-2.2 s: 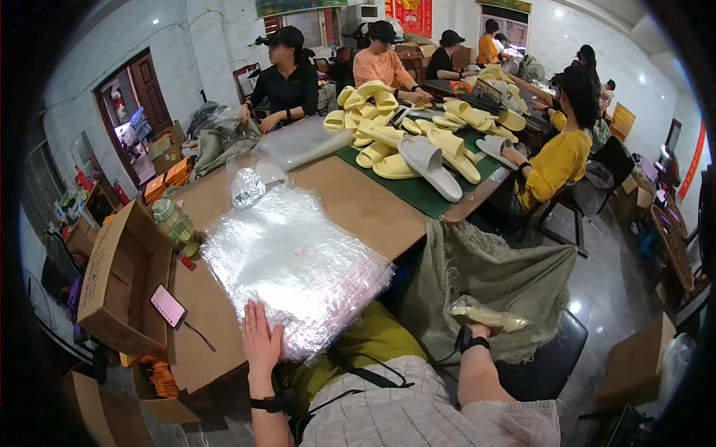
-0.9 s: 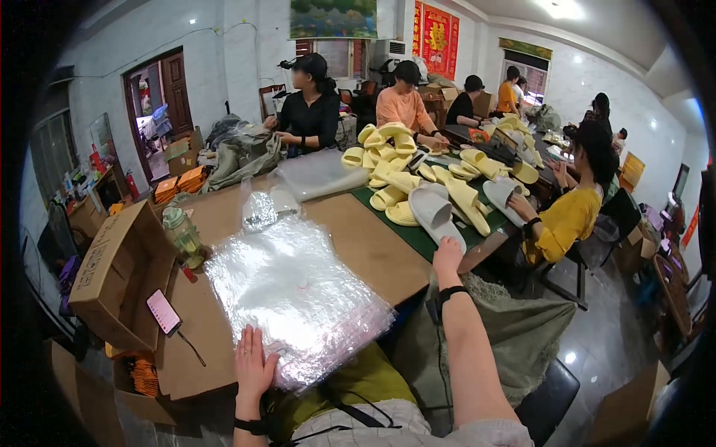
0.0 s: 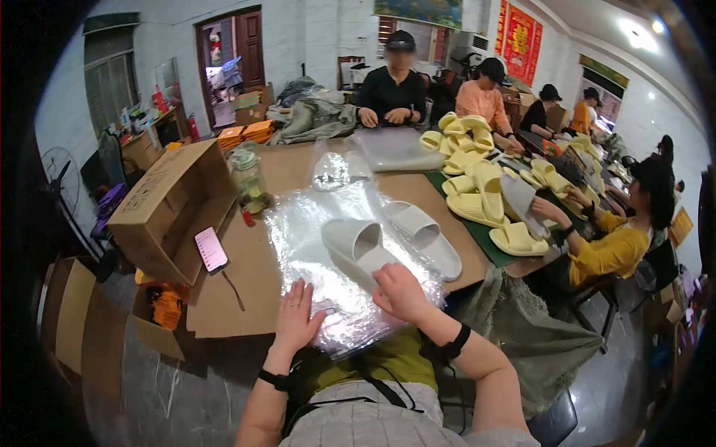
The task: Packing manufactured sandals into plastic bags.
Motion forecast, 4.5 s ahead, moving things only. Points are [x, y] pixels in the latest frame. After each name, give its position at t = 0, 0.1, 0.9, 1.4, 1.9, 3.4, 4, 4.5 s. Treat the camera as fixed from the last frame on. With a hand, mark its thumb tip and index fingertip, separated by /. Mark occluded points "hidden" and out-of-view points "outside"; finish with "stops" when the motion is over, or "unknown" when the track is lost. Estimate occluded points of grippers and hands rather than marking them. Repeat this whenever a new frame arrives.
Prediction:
light gray sandal: [360, 253] [361, 258] [372, 263] [377, 261] [356, 262] [438, 305] [428, 309] [387, 334]
light gray sandal: [423, 238] [423, 238] [407, 216] [408, 244] [397, 240] [469, 291] [462, 292] [431, 309]
right hand: [376, 290]/[375, 274] [374, 297]/[374, 281] [395, 225]/[406, 220] [389, 248]/[399, 246] [381, 257]/[393, 255] [462, 305]/[461, 304] [454, 308]/[455, 304] [410, 329]/[421, 331]

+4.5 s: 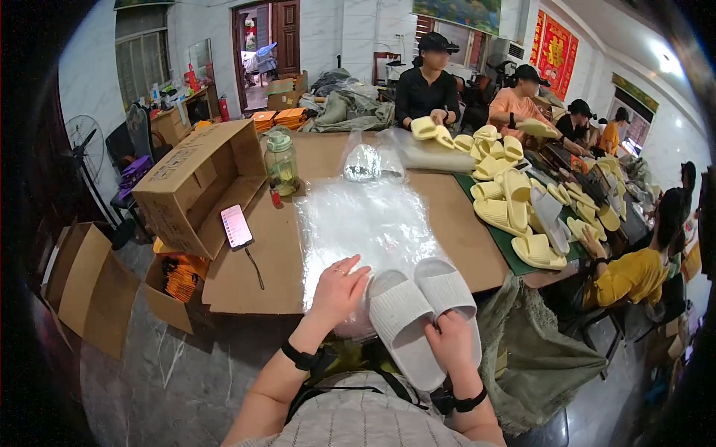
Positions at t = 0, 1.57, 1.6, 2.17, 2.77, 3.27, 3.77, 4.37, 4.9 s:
light gray sandal: [404, 327] [355, 251] [355, 251] [357, 257] [356, 250] stops
light gray sandal: [450, 307] [400, 253] [400, 253] [400, 256] [398, 250] stops
clear plastic bag: [367, 246] [377, 259] [376, 260] [377, 257] [376, 251] stops
left hand: [365, 278]/[367, 268] [325, 322]/[330, 313] [324, 322]/[329, 314] [316, 303]/[322, 304] [319, 278]/[316, 276] [349, 294]/[349, 269] [351, 297]/[351, 272] [341, 297]/[338, 274] [340, 296]/[341, 272]
right hand: [426, 325]/[437, 328] [440, 311]/[433, 304] [439, 310]/[433, 304] [452, 292]/[445, 294] [434, 276]/[438, 270] [436, 275]/[443, 266] [372, 312]/[377, 284] [400, 299]/[414, 275] [403, 300]/[417, 277]

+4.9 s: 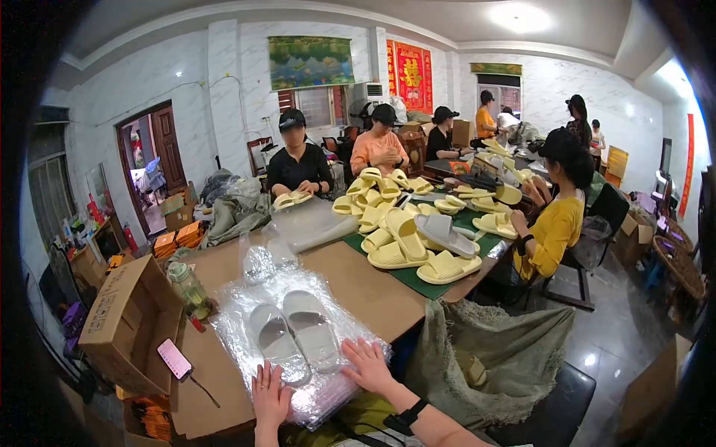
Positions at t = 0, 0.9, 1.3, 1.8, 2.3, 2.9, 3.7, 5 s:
light gray sandal: [279, 343] [279, 343] [279, 343] [279, 343] [281, 343] [283, 341] [338, 341] [484, 353]
light gray sandal: [312, 331] [312, 331] [312, 331] [312, 331] [312, 322] [312, 321] [372, 321] [507, 359]
clear plastic bag: [295, 336] [295, 336] [295, 336] [295, 336] [297, 334] [298, 332] [354, 335] [491, 357]
right hand: [343, 370]/[344, 345] [344, 369]/[346, 345] [345, 370]/[346, 345] [336, 361]/[338, 335] [291, 342]/[312, 330] [291, 328]/[300, 331] [356, 327]/[374, 332] [478, 392]/[487, 385]

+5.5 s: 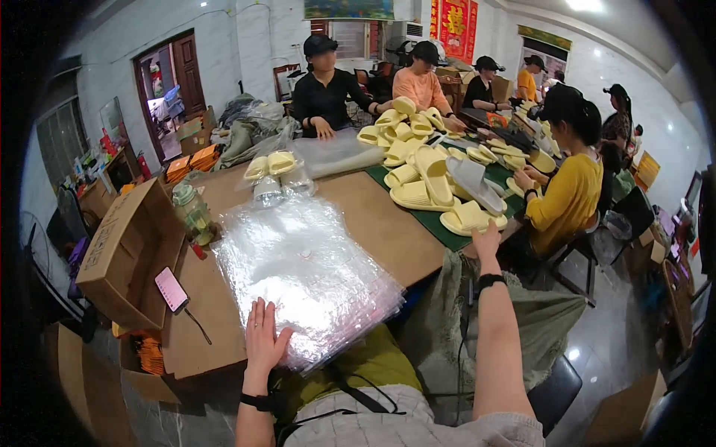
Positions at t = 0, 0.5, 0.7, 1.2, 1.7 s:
yellow sandal: [472, 220] [444, 230] [431, 216] [344, 207] [303, 274]
yellow sandal: hidden hidden hidden [399, 241] [346, 241]
right hand: [475, 228]/[490, 217] [440, 239]/[448, 231] [424, 224]/[432, 217] [342, 228]/[349, 217] [332, 256]/[337, 238]

